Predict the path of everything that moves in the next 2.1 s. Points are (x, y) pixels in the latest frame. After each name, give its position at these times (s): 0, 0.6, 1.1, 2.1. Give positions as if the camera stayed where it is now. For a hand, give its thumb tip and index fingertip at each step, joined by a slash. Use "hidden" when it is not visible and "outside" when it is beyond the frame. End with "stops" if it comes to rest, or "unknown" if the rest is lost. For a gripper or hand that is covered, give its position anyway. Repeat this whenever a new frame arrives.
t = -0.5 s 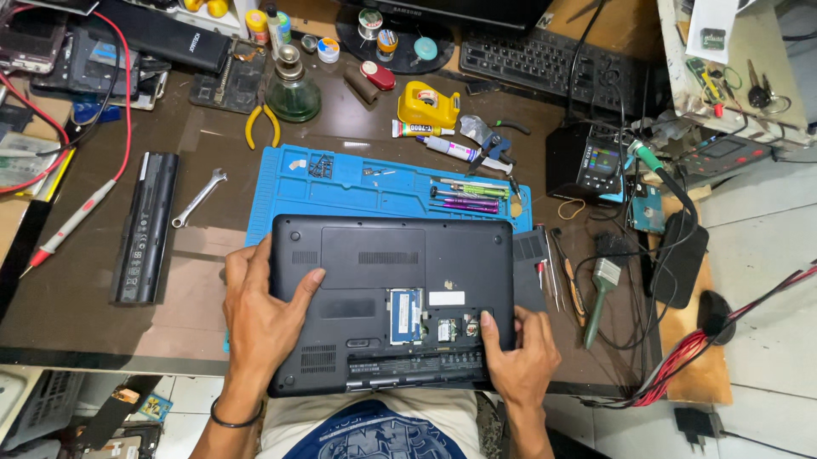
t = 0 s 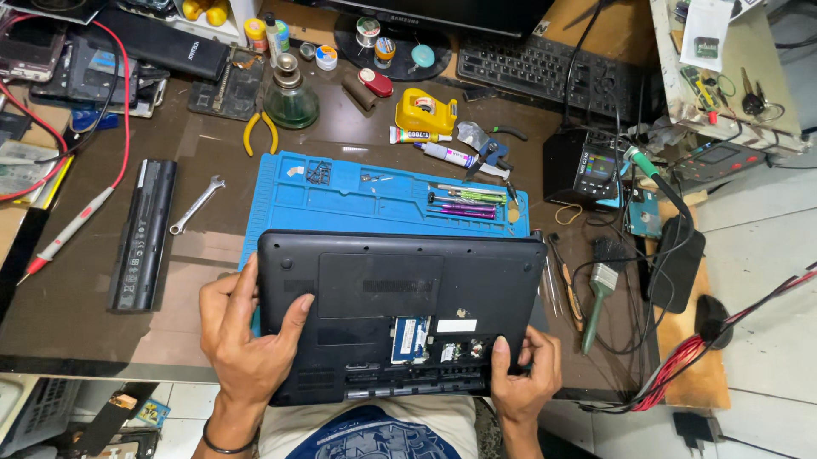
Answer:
left hand: (305, 296)/(250, 260) (304, 294)/(251, 259) (302, 281)/(263, 247) (317, 280)/(293, 227)
right hand: (504, 340)/(520, 330) (502, 338)/(518, 328) (492, 323)/(506, 315) (504, 315)/(509, 311)

